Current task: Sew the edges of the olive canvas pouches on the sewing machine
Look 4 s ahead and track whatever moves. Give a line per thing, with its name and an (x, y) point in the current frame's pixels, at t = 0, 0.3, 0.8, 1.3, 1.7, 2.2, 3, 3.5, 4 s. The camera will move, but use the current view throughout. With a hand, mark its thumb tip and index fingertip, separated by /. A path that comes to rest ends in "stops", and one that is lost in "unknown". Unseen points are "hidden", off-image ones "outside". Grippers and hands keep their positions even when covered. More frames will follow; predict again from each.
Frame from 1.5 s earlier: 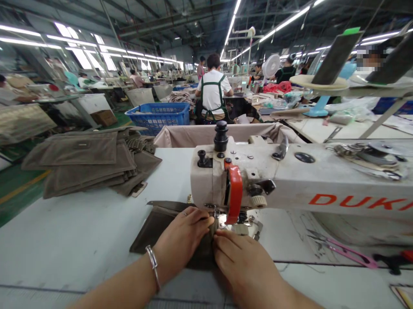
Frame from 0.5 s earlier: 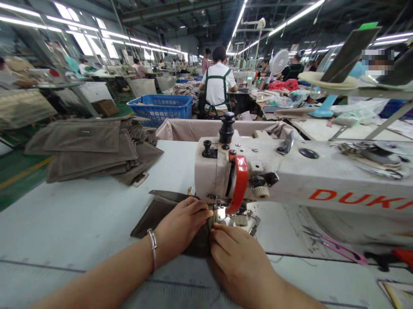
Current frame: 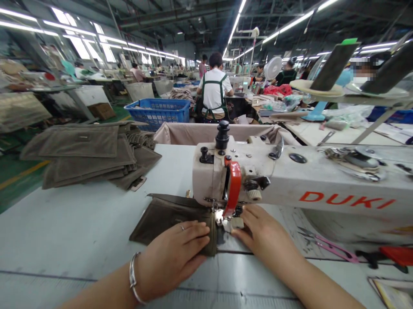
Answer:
olive canvas pouch: (176, 223) (174, 221) (176, 224) (176, 222) (179, 211) (180, 211) (179, 211) (180, 209) (180, 201)
left hand: (203, 258)/(213, 241) (195, 245)/(214, 235) (198, 231)/(210, 224) (211, 250)/(221, 238) (210, 236)/(219, 230) (210, 239)/(216, 241) (209, 239)/(215, 241) (211, 240)/(216, 243) (211, 228)/(214, 231)
right hand: (241, 230)/(239, 225) (227, 256)/(217, 249) (219, 257)/(212, 255) (217, 268)/(210, 268) (217, 258)/(208, 249) (227, 254)/(217, 249) (228, 256)/(214, 248) (229, 258)/(212, 244) (227, 246)/(213, 231)

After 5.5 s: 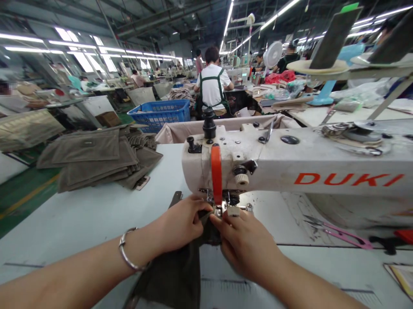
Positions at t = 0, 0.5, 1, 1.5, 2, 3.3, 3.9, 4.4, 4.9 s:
olive canvas pouch: (176, 257) (185, 259) (192, 248) (198, 242) (190, 248) (193, 244) (193, 237) (193, 216) (193, 202)
left hand: (197, 221)/(214, 219) (206, 225)/(221, 223) (182, 227)/(173, 212) (188, 223)/(192, 210) (144, 224)/(158, 245) (203, 305)/(219, 298) (210, 293)/(220, 298) (211, 255)/(218, 264) (213, 231)/(218, 233)
right hand: (226, 237)/(213, 218) (228, 239)/(213, 219) (229, 238)/(214, 227) (223, 228)/(217, 225) (220, 250)/(222, 252) outside unknown

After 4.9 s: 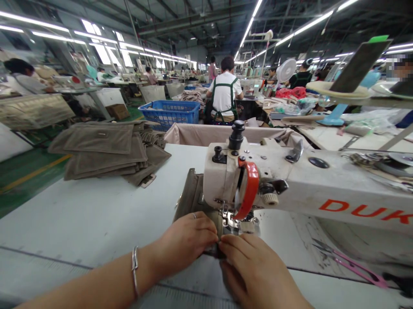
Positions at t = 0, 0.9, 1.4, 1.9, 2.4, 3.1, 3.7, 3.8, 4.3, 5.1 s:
olive canvas pouch: (199, 208) (197, 190) (192, 251) (187, 245) (185, 223) (188, 205) (187, 208) (186, 206) (189, 201) (188, 201)
left hand: (217, 241)/(222, 244) (216, 211)/(220, 212) (209, 237)/(218, 231) (215, 288)/(224, 255) (212, 251)/(224, 233) (209, 234)/(218, 231) (219, 230)/(223, 233) (220, 226)/(223, 230) (217, 220)/(221, 221) (216, 220)/(221, 221)
right hand: (228, 262)/(217, 251) (228, 241)/(220, 225) (235, 252)/(218, 242) (238, 253)/(220, 244) (236, 245)/(221, 227) (241, 230)/(241, 238) (230, 236)/(222, 235) (229, 233)/(222, 232) (230, 228)/(221, 221) (228, 226)/(222, 225)

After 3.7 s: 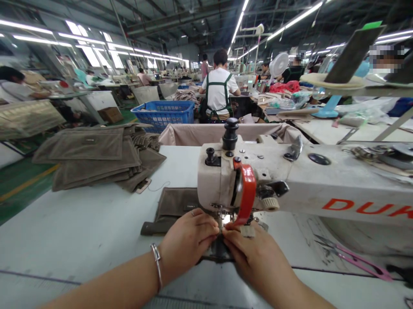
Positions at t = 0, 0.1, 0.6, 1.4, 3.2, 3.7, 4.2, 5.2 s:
olive canvas pouch: (184, 213) (184, 211) (186, 205) (186, 205) (101, 171) stops
olive canvas pouch: (84, 145) (84, 145) (84, 145) (84, 145) (61, 131) (124, 260) (125, 275) outside
left hand: (219, 233)/(223, 236) (220, 229)/(223, 233) (217, 222)/(221, 224) (216, 223)/(221, 223) (86, 137)/(81, 131) (139, 253)/(147, 230) (142, 247)/(144, 240) outside/(169, 294)
right hand: (230, 239)/(223, 238) (230, 235)/(222, 235) (230, 230)/(221, 223) (229, 228)/(223, 227) unknown

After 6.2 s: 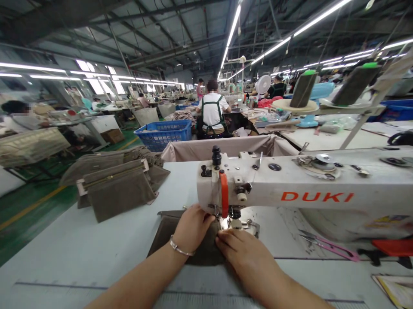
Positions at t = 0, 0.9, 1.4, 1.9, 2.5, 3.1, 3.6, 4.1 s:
olive canvas pouch: (186, 240) (183, 235) (183, 234) (184, 232) (185, 232) (186, 224) (188, 220) (189, 220)
left hand: (213, 219)/(216, 219) (212, 236)/(222, 227) (212, 234)/(221, 226) (213, 236)/(221, 226) (208, 251)/(222, 238) (214, 246)/(227, 238) (215, 250)/(224, 249) (216, 249)/(224, 250)
right hand: (226, 251)/(215, 240) (220, 260)/(214, 245) (224, 259)/(213, 243) (229, 262)/(213, 245) (233, 245)/(229, 243) (226, 268)/(216, 267) (234, 264)/(223, 259) (236, 261)/(220, 251)

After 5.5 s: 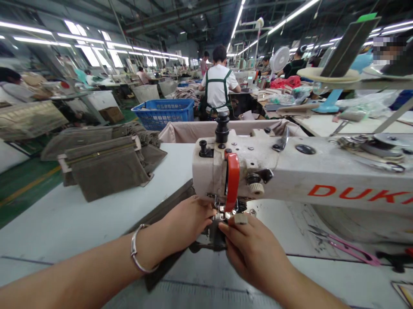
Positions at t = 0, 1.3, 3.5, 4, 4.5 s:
olive canvas pouch: (171, 225) (184, 260) (191, 230) (191, 228) (192, 221)
right hand: (230, 240)/(219, 227) (221, 245)/(215, 226) unknown

